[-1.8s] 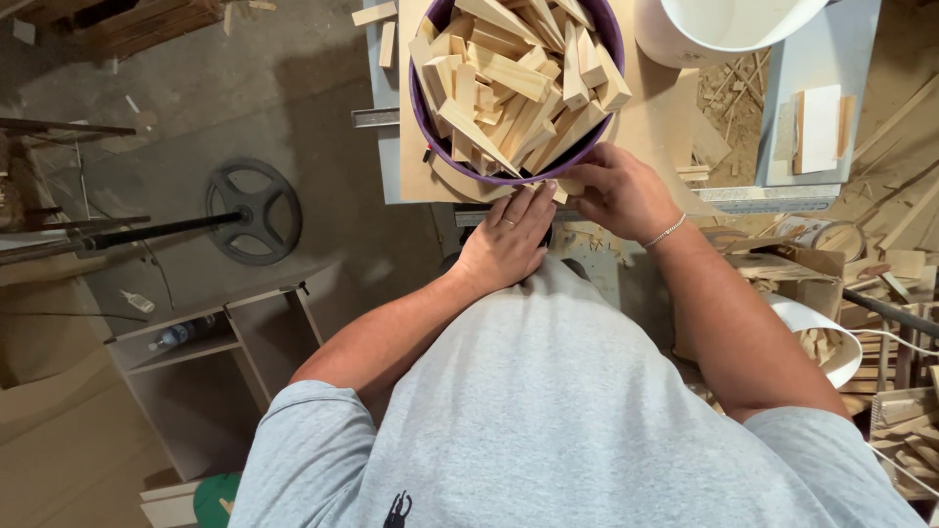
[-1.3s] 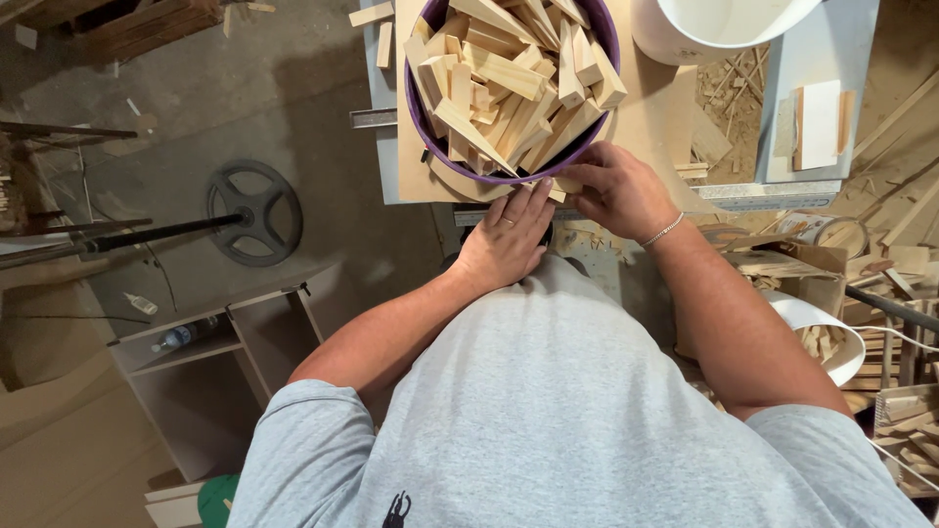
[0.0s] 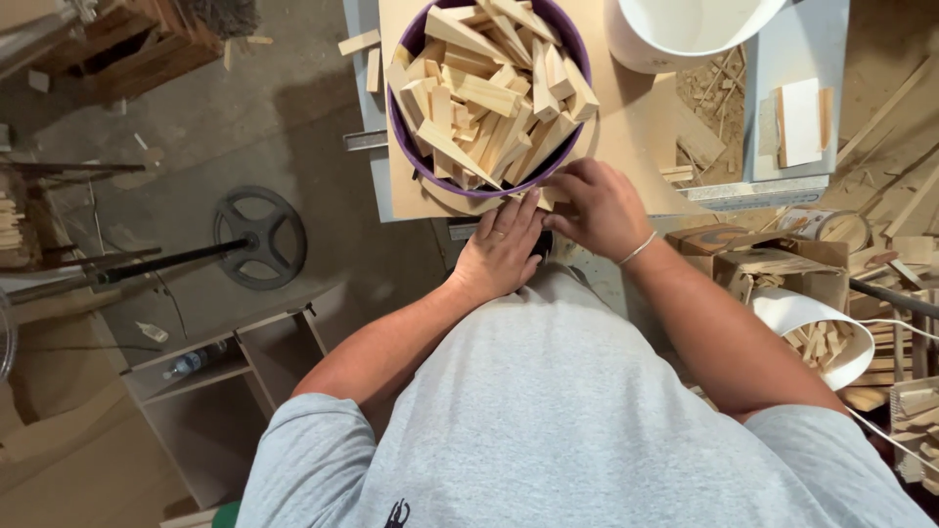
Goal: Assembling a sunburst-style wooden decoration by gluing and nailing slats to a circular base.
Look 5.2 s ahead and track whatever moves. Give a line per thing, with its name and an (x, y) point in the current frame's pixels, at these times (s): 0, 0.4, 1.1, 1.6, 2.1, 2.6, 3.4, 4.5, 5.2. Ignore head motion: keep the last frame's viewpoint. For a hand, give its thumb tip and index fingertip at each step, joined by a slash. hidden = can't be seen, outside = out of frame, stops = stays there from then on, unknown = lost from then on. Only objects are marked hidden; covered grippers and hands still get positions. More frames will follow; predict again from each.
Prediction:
red pencil: hidden hidden (428, 142) (428, 142) (434, 112) (410, 85) (429, 14) hidden hidden
small wooden slats: (549, 198) (600, 162) (617, 156) (611, 155) (605, 154) stops
left hand: (538, 253)/(540, 212) (516, 251)/(510, 228) (400, 161)/(391, 155) (405, 144)/(405, 129) (430, 149)/(408, 139) (407, 101)/(394, 98) (408, 32)/(409, 25) (469, 90)/outside outside
right hand: (539, 221)/(547, 177) (597, 179)/(614, 162) (605, 203)/(640, 169) (578, 158)/(598, 128) (546, 169)/(577, 150) (521, 172)/(564, 150) (522, 166)/(560, 150) (463, 96)/(525, 42) (484, 106)/(569, 73)

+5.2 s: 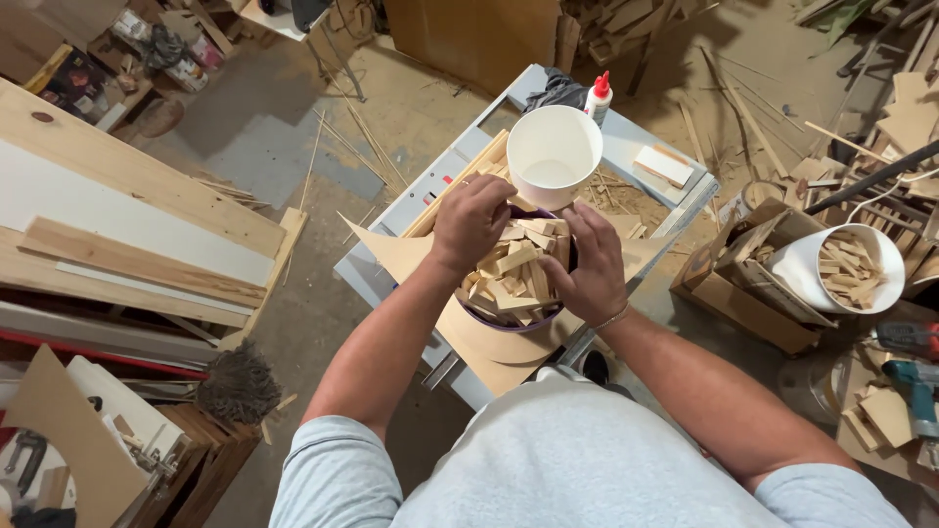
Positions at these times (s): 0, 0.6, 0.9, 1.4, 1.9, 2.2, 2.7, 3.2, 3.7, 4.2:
purple plastic bucket: (512, 270) (512, 270) (512, 270) (515, 268) (555, 293) (816, 454) outside outside outside outside
pile of wooden wedges: (514, 268) (514, 268) (514, 268) (515, 267) (549, 291) (788, 438) outside outside outside outside
left hand: (511, 206)/(516, 194) (496, 222)/(501, 216) (474, 252)/(456, 230) (458, 277)/(461, 279) (476, 293)/(473, 279) (726, 392)/(737, 391) outside outside outside outside
right hand: (538, 258)/(567, 210) (550, 247)/(561, 214) (586, 247)/(595, 219) (635, 373)/(619, 373) (744, 444)/(716, 443) (858, 521)/(793, 491) outside outside outside outside

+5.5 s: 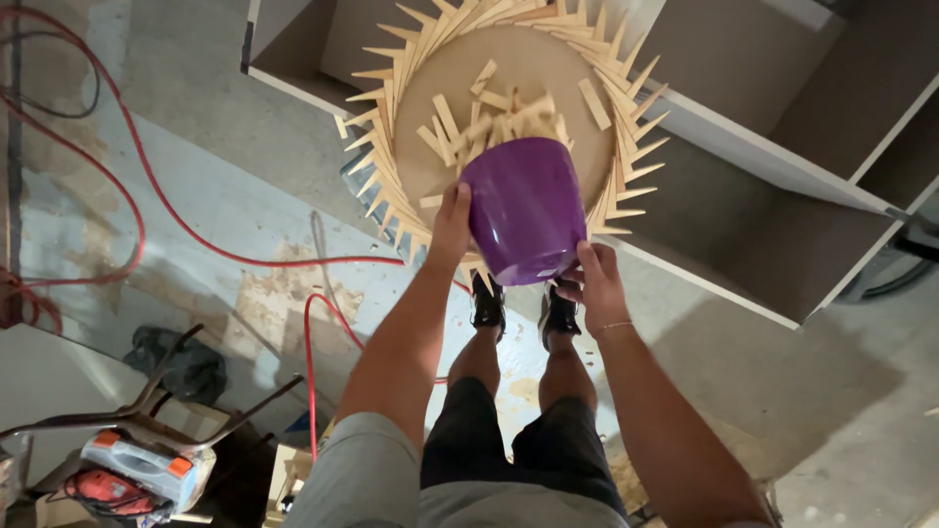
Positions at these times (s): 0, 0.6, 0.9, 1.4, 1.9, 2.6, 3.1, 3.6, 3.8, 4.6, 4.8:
purple plastic bucket: (524, 208) (523, 228) (514, 223) (477, 188) (556, 272) outside outside outside outside outside outside
left hand: (466, 182)/(466, 181) (476, 207)/(465, 196) (451, 197)/(466, 198) (422, 193)/(452, 191) (485, 314)/(475, 277) outside/(660, 504) outside outside/(800, 527) outside outside outside
right hand: (584, 243)/(582, 250) (581, 267)/(582, 264) (558, 273)/(574, 255) (483, 269)/(515, 211) (671, 277)/(623, 263) outside outside outside outside outside outside

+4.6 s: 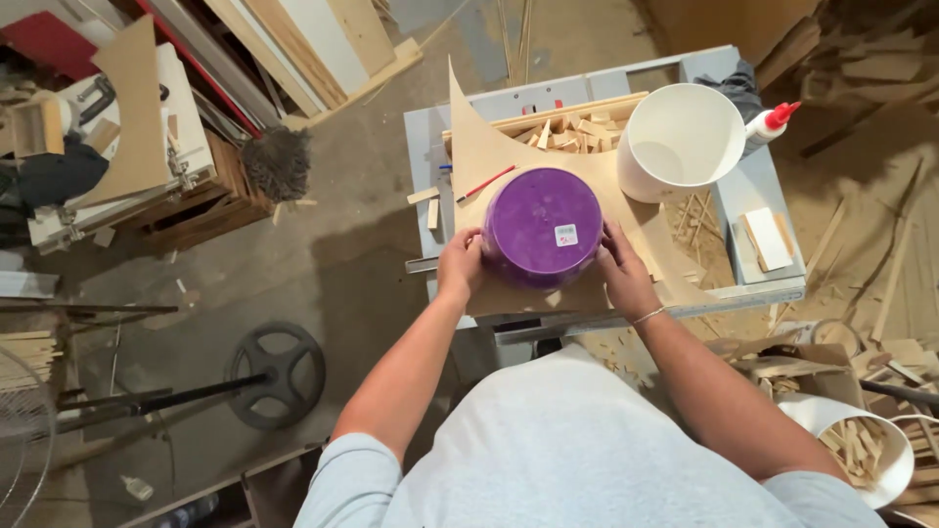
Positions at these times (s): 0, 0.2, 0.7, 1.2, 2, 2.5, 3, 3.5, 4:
left hand: (482, 239)/(483, 233) (485, 256)/(481, 238) (494, 279)/(494, 212) (489, 262)/(460, 212) (502, 273)/(493, 208) (494, 251)/(500, 218) (502, 263)/(497, 210) (483, 256)/(478, 210) (492, 265)/(489, 216)
right hand: (597, 251)/(600, 214) (605, 257)/(616, 227) (587, 278)/(607, 247) (588, 277)/(602, 258) (600, 274)/(606, 252) (599, 275)/(605, 251) (597, 275)/(603, 252) (599, 276)/(604, 269) (586, 264)/(593, 263)

